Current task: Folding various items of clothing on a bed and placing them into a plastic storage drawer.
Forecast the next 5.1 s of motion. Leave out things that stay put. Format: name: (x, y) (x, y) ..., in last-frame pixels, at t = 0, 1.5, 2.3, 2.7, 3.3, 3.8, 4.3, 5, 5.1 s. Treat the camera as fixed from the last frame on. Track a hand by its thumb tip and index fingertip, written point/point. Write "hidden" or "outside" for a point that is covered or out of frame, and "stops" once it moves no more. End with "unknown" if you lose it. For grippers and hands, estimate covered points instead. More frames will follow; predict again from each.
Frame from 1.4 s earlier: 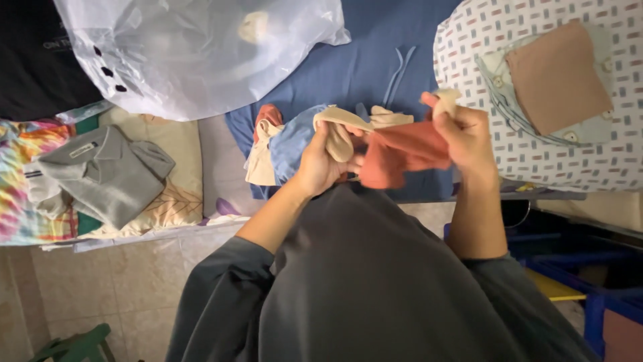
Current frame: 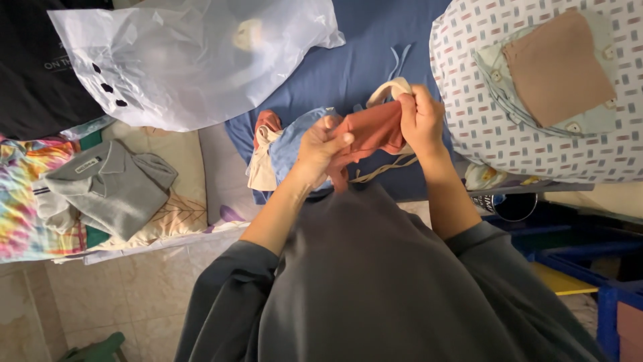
rust-orange baby garment with cream patch: (372, 131) (360, 148) (400, 95) (412, 116) stops
blue baby overalls with cream pocket: (290, 146) (290, 146) (290, 146) (303, 153) (337, 120) (368, 94) (380, 101) (318, 147) (320, 167)
left hand: (342, 128)/(343, 123) (341, 163)/(330, 123) (328, 169)/(300, 132) (322, 193)/(318, 156) (319, 148)/(341, 147) (289, 78)/(297, 89) (358, 94)/(344, 68) (281, 134)/(305, 120) (277, 147)/(302, 134)
right hand: (404, 91)/(404, 92) (370, 170)/(368, 165) (391, 119)/(406, 105) (320, 136)/(321, 131) (367, 104)/(346, 102) (414, 33)/(403, 56) (333, 89)/(332, 70) (344, 159)/(362, 115) (356, 164)/(344, 152)

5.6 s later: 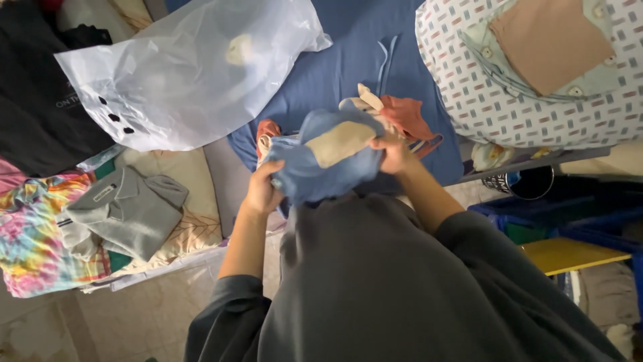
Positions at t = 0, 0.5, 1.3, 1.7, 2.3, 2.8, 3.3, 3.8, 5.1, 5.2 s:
blue baby overalls with cream pocket: (327, 156) (386, 68) (357, 122) (377, 70) (362, 122) (352, 121) (364, 116) (354, 56) (360, 129) (360, 129)
cream overalls with blue pocket, stacked with rust garment: (266, 141) (266, 141) (266, 141) (266, 141) (266, 141) (266, 141) (266, 141) (266, 141) (277, 169) (275, 164)
left hand: (280, 162)/(295, 149) (327, 67)/(330, 73) (334, 158)/(332, 149) (316, 98)/(317, 92) (338, 161)/(330, 162) (342, 158)/(334, 160) (318, 146)/(315, 145) (291, 86)/(283, 80) (261, 184)/(264, 191) (257, 181)/(262, 189)
right hand: (367, 148)/(349, 143) (438, 48)/(435, 53) (399, 131)/(403, 141) (424, 66)/(422, 58) (414, 130)/(417, 118) (388, 138)/(396, 125) (415, 115)/(433, 112) (429, 48)/(439, 36) (313, 177)/(320, 180) (316, 166)/(318, 173)

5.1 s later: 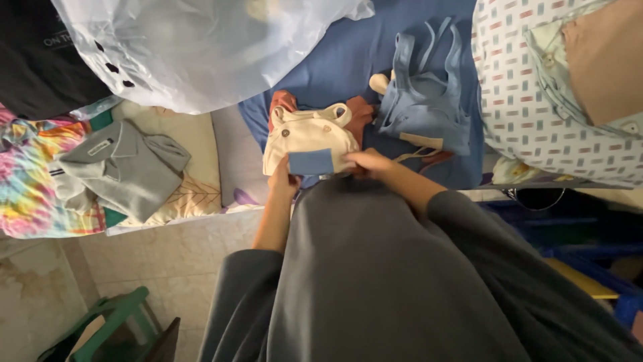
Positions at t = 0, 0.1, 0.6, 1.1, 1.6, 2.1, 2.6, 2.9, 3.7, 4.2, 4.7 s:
blue baby overalls with cream pocket: (424, 113) (424, 113) (424, 113) (424, 113) (424, 113) (424, 113) (424, 113) (424, 113) (500, 19) (466, 70) hidden
cream overalls with blue pocket, stacked with rust garment: (309, 143) (310, 139) (307, 140) (307, 143) (304, 143) (439, 108) (494, 84) (519, 63) (496, 74) (461, 112) (461, 94)
translucent white plastic bag: (201, 45) (201, 45) (201, 45) (201, 45) (201, 45) (201, 45) (201, 45) (201, 45) (201, 45) (201, 45) outside
left hand: (286, 154)/(287, 161) (283, 150)/(287, 159) (279, 138)/(284, 143) (280, 150)/(273, 151) (282, 156)/(292, 159) (376, 144)/(391, 136) (373, 123)/(345, 118) (440, 26)/(396, 37) (451, 127)/(442, 109) (439, 126)/(439, 127) outside
right hand: (342, 155)/(347, 160) (348, 146)/(348, 153) (352, 139)/(351, 144) (349, 153)/(348, 149) (322, 153)/(328, 148) (445, 140)/(438, 115) (471, 115)/(512, 96) (461, 106)/(507, 67) (461, 118)/(466, 87) (459, 157)/(437, 146) (463, 132)/(448, 126)

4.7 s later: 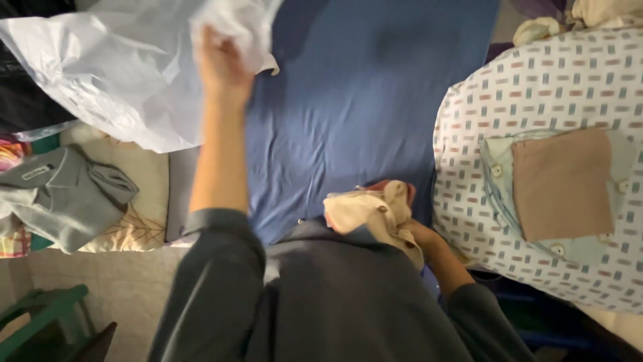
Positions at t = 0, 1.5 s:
cream overalls with blue pocket, stacked with rust garment: (376, 215) (344, 233)
translucent white plastic bag: (141, 65) (218, 144)
left hand: (205, 26)/(223, 19) (290, 208)/(290, 213)
right hand: (393, 227)/(383, 214) (363, 226)/(354, 216)

